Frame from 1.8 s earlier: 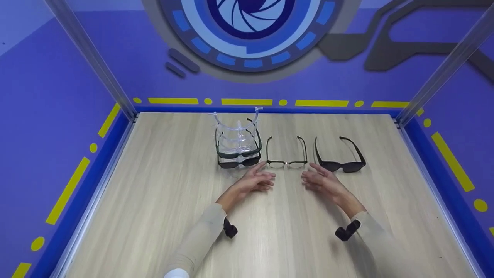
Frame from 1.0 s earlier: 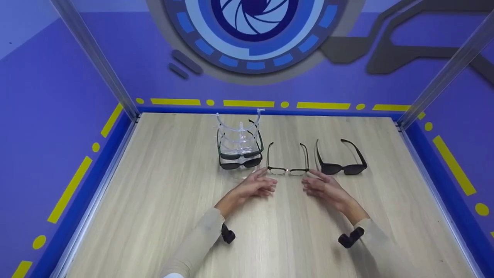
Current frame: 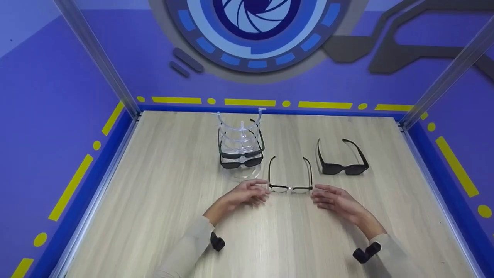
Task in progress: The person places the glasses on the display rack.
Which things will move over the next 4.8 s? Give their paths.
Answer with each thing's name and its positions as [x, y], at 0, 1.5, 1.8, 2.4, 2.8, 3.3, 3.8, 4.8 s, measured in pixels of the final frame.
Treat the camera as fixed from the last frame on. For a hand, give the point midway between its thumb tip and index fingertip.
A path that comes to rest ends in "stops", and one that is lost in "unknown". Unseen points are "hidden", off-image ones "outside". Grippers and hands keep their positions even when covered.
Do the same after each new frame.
thin-framed clear-lens eyeglasses: [290, 188] [290, 192] [290, 194] [294, 196] [297, 195] [300, 194] [300, 192] [294, 188]
left hand: [269, 190] [273, 179] [272, 181] [274, 181] [277, 180] [279, 179] [278, 176] [272, 173]
right hand: [319, 192] [315, 182] [315, 184] [319, 186] [323, 186] [328, 185] [330, 182] [322, 177]

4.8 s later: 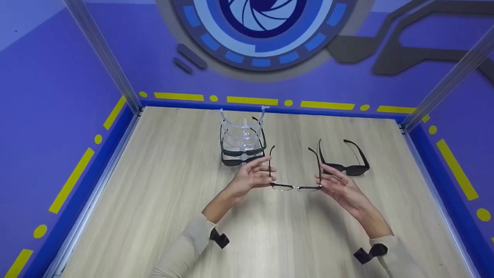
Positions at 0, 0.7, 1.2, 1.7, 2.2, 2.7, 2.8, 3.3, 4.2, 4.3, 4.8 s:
thin-framed clear-lens eyeglasses: [296, 187] [290, 182] [283, 181] [277, 176] [268, 175] [263, 170] [261, 169] [255, 165] [249, 158] [248, 155] [245, 144]
left hand: [274, 171] [267, 168] [259, 165] [251, 162] [243, 161] [237, 158] [235, 157] [228, 154] [224, 148] [223, 145] [222, 136]
right hand: [323, 177] [318, 171] [312, 168] [306, 163] [298, 162] [292, 157] [290, 156] [284, 154] [277, 149] [276, 146] [272, 137]

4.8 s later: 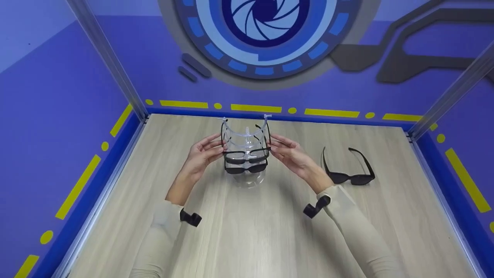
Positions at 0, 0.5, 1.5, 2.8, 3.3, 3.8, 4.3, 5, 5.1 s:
left hand: [225, 144] [225, 143] [223, 144] [236, 178] [249, 183] [263, 188] [278, 185] [298, 184] [301, 184]
right hand: [275, 145] [272, 144] [275, 147] [302, 177] [318, 185] [334, 190] [350, 195] [372, 199] [373, 198]

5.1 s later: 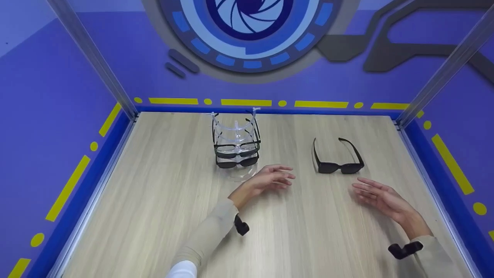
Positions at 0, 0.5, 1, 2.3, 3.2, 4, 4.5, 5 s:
thick-framed black sunglasses: [340, 166] [340, 166] [340, 166] [339, 167] [336, 173] [335, 184] [333, 187] [329, 186]
left hand: [293, 175] [309, 172] [312, 164] [318, 160] [316, 162] [313, 166] [311, 169] [306, 168]
right hand: [362, 186] [365, 181] [366, 176] [365, 163] [362, 170] [364, 179] [364, 180] [359, 179]

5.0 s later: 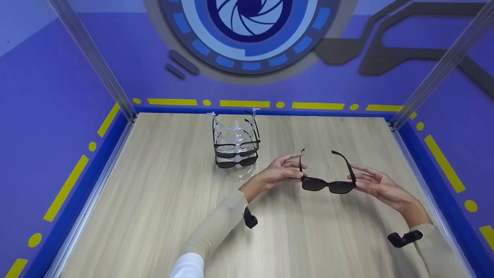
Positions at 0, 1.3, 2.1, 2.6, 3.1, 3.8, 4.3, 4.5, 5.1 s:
thick-framed black sunglasses: [327, 185] [320, 179] [308, 175] [301, 173] [296, 169] [285, 157] [275, 148] [269, 145] [257, 144]
left hand: [304, 167] [294, 161] [281, 157] [273, 156] [268, 151] [256, 139] [245, 131] [239, 129] [227, 128]
right hand: [356, 177] [352, 172] [339, 167] [332, 165] [328, 159] [318, 148] [307, 139] [302, 136] [290, 134]

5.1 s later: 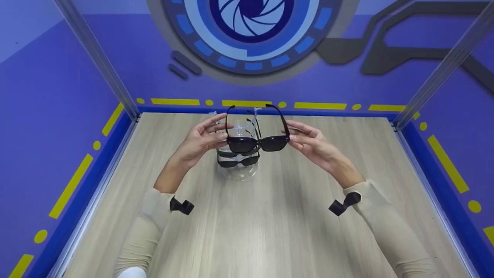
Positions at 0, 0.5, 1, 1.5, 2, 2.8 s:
thick-framed black sunglasses: [259, 143] [250, 140] [244, 136] [241, 133] stops
left hand: [229, 128] [220, 127] [215, 126] [213, 124] stops
right hand: [291, 134] [282, 131] [275, 127] [271, 124] stops

